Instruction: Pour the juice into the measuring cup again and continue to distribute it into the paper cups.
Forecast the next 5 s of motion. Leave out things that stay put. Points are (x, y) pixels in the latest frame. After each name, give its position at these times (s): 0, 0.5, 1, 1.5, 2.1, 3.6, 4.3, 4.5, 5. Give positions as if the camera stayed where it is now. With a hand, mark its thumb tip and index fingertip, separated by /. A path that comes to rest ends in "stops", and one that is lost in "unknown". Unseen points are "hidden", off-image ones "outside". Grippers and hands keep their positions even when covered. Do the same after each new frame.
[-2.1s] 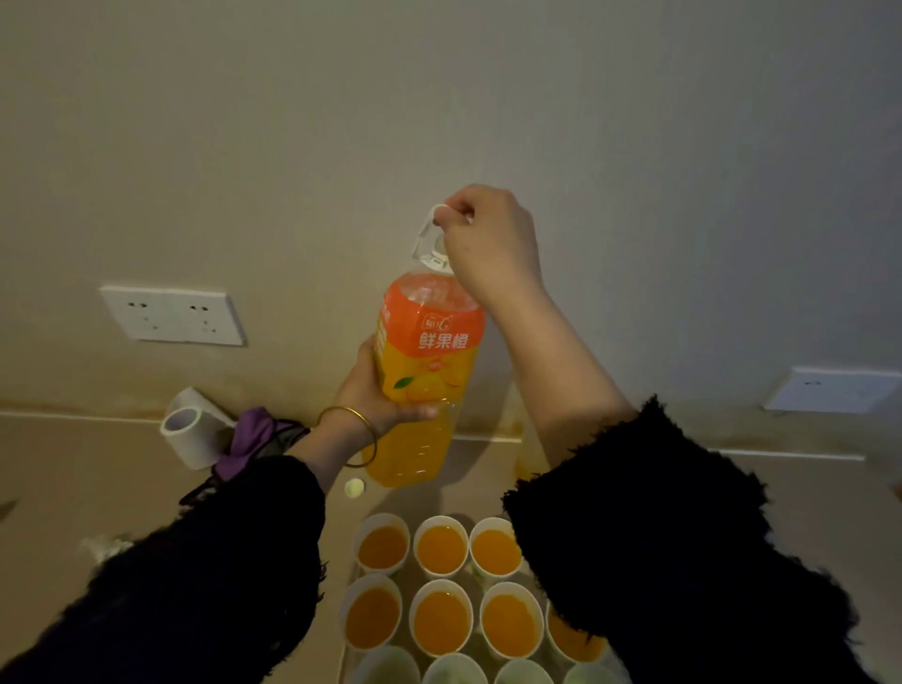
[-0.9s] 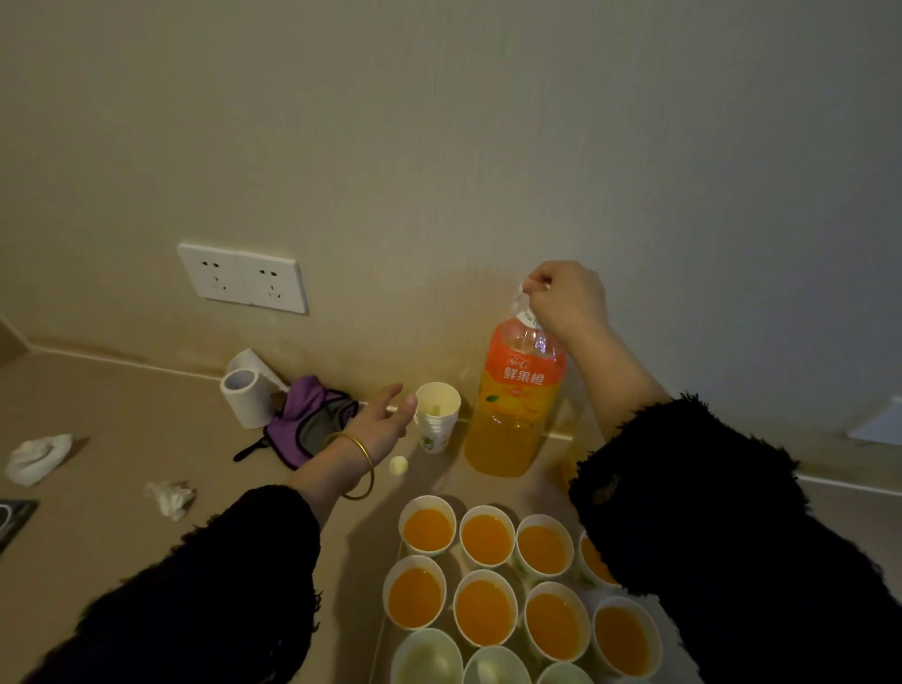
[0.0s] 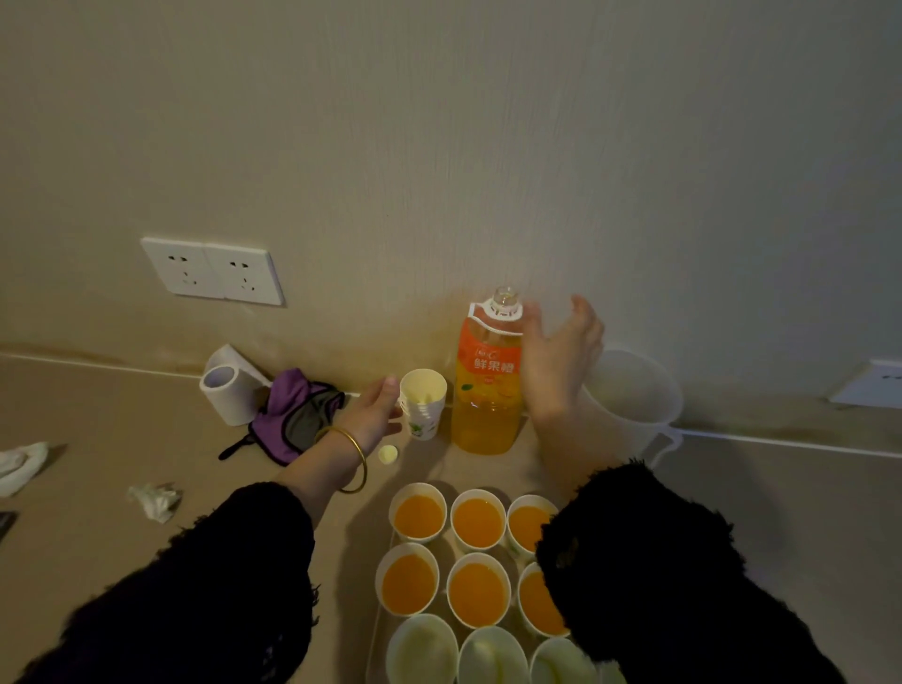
clear plastic measuring jug: (620, 412) (620, 412) (620, 412) (620, 412) (620, 412) (736, 504) (637, 589) (606, 578) (566, 548)
left hand: (394, 373)/(394, 375) (394, 373)/(396, 375) (389, 378)/(388, 380) (392, 370)/(409, 385) (407, 410)/(441, 420) (404, 500)/(450, 515) (331, 576)/(387, 590) (317, 598)/(371, 611) (400, 647)/(385, 659)
right hand: (530, 301)/(571, 298) (515, 303)/(503, 342) (499, 326)/(502, 342) (527, 317)/(518, 343) (681, 384)/(695, 396) (782, 406)/(789, 444) (672, 504)/(698, 529) (629, 504)/(662, 524) (584, 483)/(626, 498)

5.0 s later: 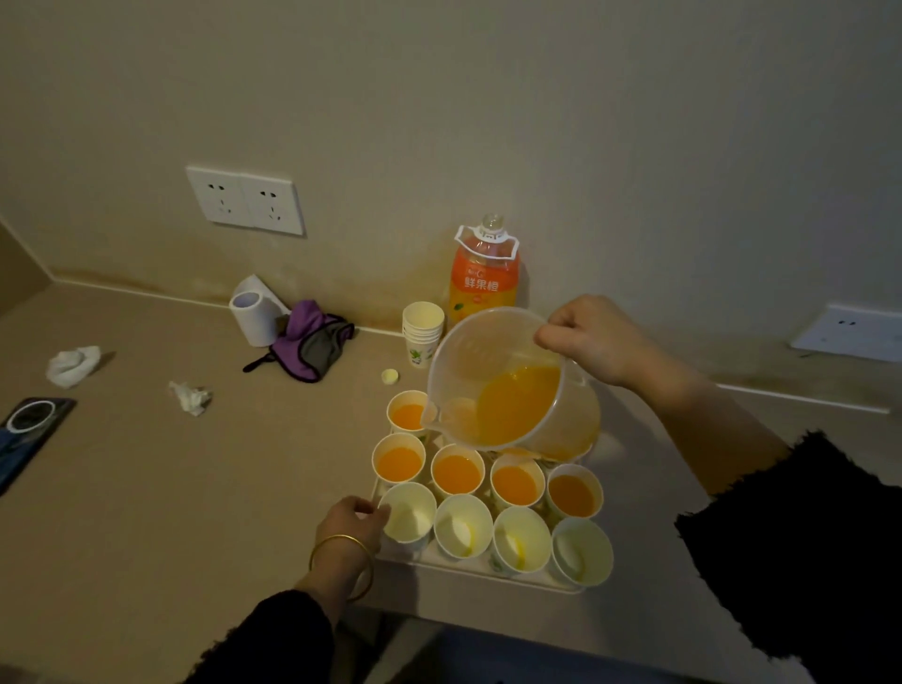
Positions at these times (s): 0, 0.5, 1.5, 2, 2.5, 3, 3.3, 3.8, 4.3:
clear plastic measuring jug: (516, 385) (508, 378) (478, 398) (472, 413) (464, 417) (458, 426) (455, 432) stops
white paper cup: (407, 512) (389, 514) stops
left hand: (390, 505)/(377, 513) (365, 515)/(363, 516) (310, 456)/(347, 450) (326, 459)/(352, 458) (331, 456)/(360, 468) (342, 454)/(367, 474) (345, 450)/(373, 473) (348, 447)/(379, 478) (345, 450)/(381, 479)
right hand: (535, 340)/(567, 354) (527, 332)/(557, 350) (471, 357)/(504, 365) (462, 368)/(499, 376) (449, 375)/(491, 378) (442, 383)/(484, 388) stops

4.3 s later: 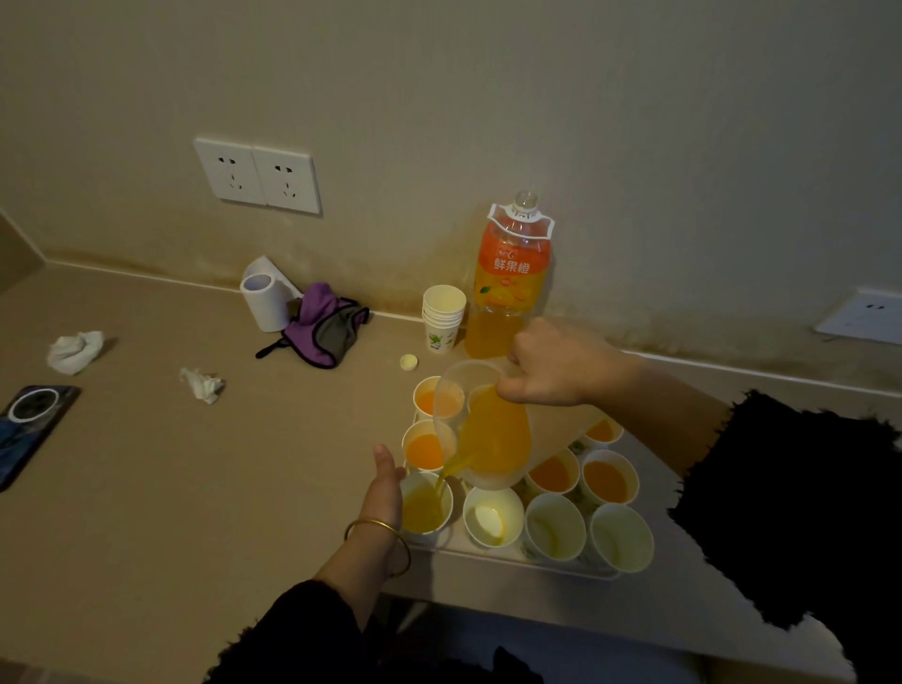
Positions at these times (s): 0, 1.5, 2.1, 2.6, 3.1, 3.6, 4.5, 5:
left hand: (377, 439)/(409, 467) (379, 439)/(416, 470) (376, 435)/(416, 468) (382, 437)/(428, 467) stops

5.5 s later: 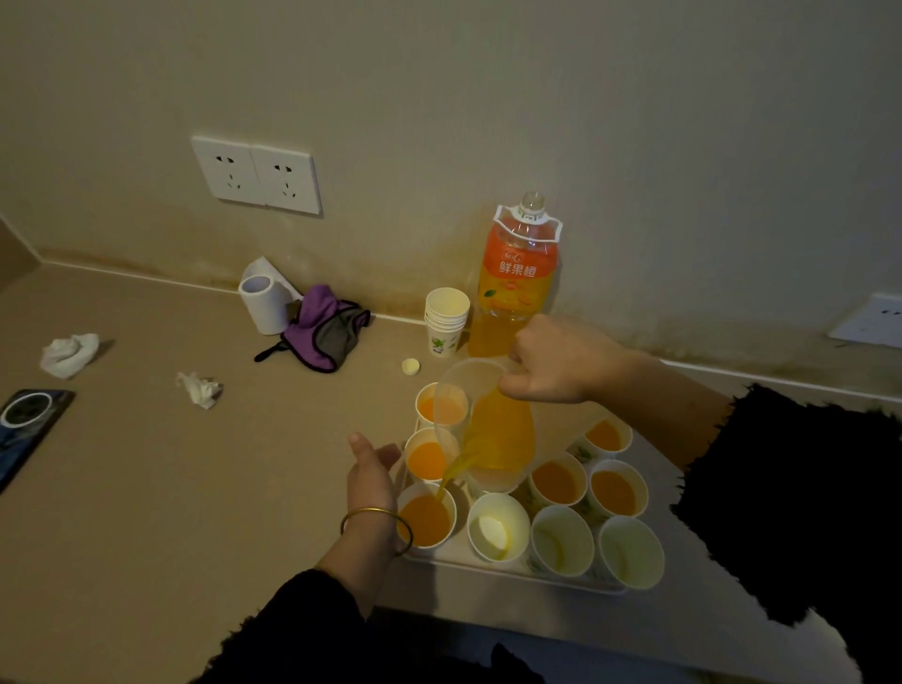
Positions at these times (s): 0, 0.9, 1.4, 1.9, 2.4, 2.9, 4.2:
clear plastic measuring jug: (510, 423) (520, 365) (558, 374) (638, 498) (639, 563) (644, 528) (635, 615)
left hand: (353, 434)/(404, 446) (361, 410)/(421, 426) (397, 389)/(451, 410) (430, 399)/(487, 425) (417, 418)/(476, 442) (419, 418)/(477, 443) (424, 431)/(476, 457)
right hand: (492, 374)/(539, 376) (524, 317)/(565, 338) (590, 294)/(639, 337) (700, 422)/(711, 478) (648, 476)/(708, 538) (671, 454)/(750, 523) (621, 515)/(681, 571)

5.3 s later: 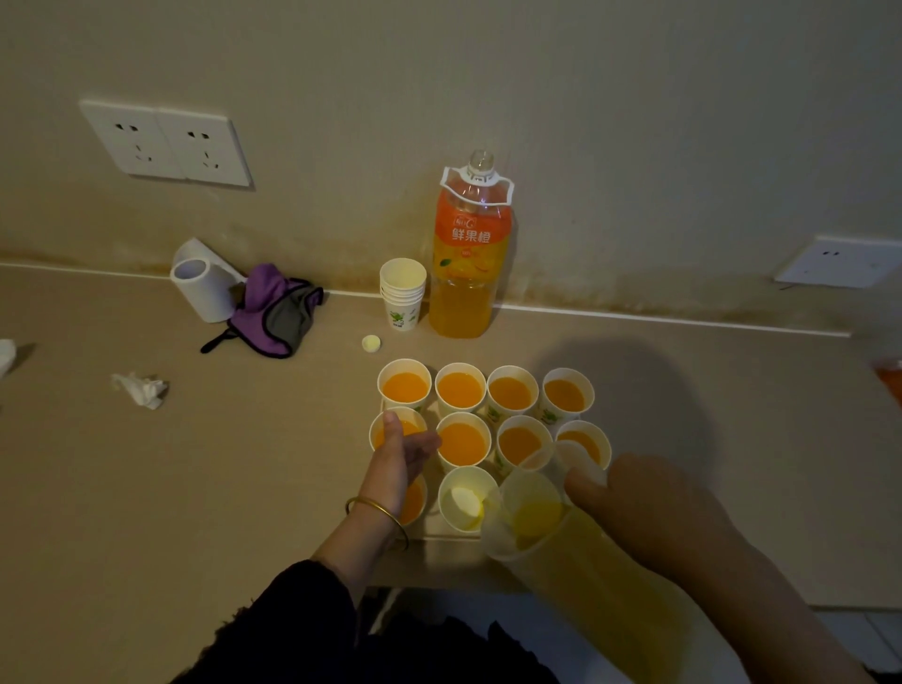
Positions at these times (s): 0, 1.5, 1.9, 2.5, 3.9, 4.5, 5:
right hand: (569, 459)/(610, 508) (567, 457)/(616, 498) (566, 456)/(613, 497) (566, 448)/(611, 488) (549, 457)/(569, 455) (545, 455)/(554, 441) (549, 443)/(570, 448)

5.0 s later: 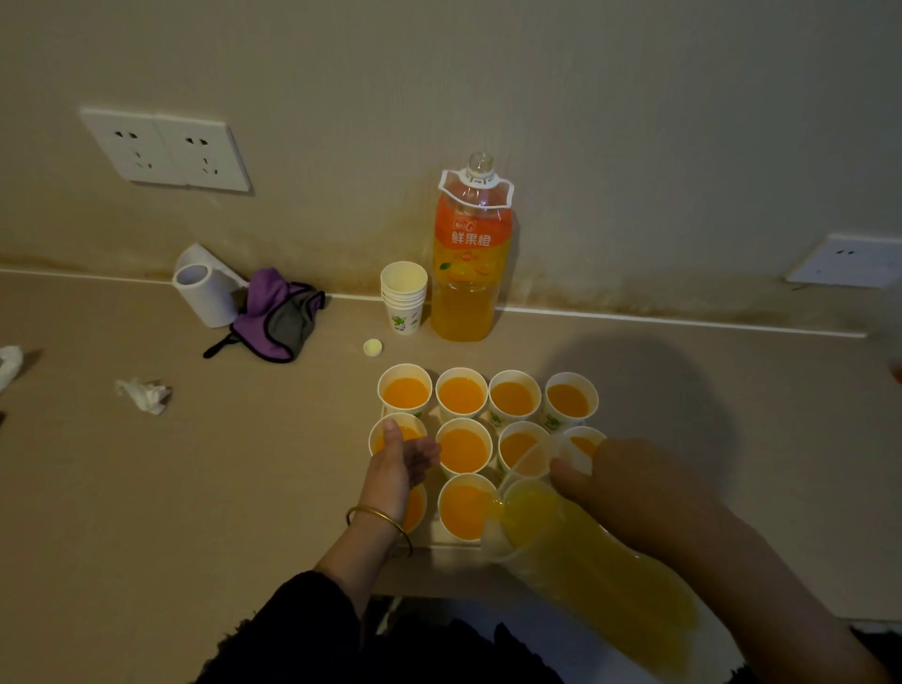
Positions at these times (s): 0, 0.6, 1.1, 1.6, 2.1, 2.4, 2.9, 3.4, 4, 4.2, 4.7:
clear plastic measuring jug: (595, 558) (593, 557) (591, 557) (587, 556) (584, 554) (590, 558) (626, 554) (677, 584) (684, 588) (685, 587) (679, 577)
left hand: (380, 420)/(437, 439) (380, 418)/(436, 437) (379, 419)/(435, 437) (378, 418)/(436, 437) (379, 416)/(436, 437) (392, 417)/(449, 439) (426, 413)/(481, 442) (451, 413)/(505, 439) (465, 417)/(515, 444) stops
right hand: (548, 453)/(570, 458) (550, 447)/(590, 475) (554, 436)/(566, 439) (544, 444)/(588, 481) (553, 445)/(597, 488) (567, 447)/(602, 487) (627, 446)/(676, 503) (659, 476)/(707, 522) (640, 471)/(699, 518) (634, 469)/(694, 515) (623, 459)/(682, 504)

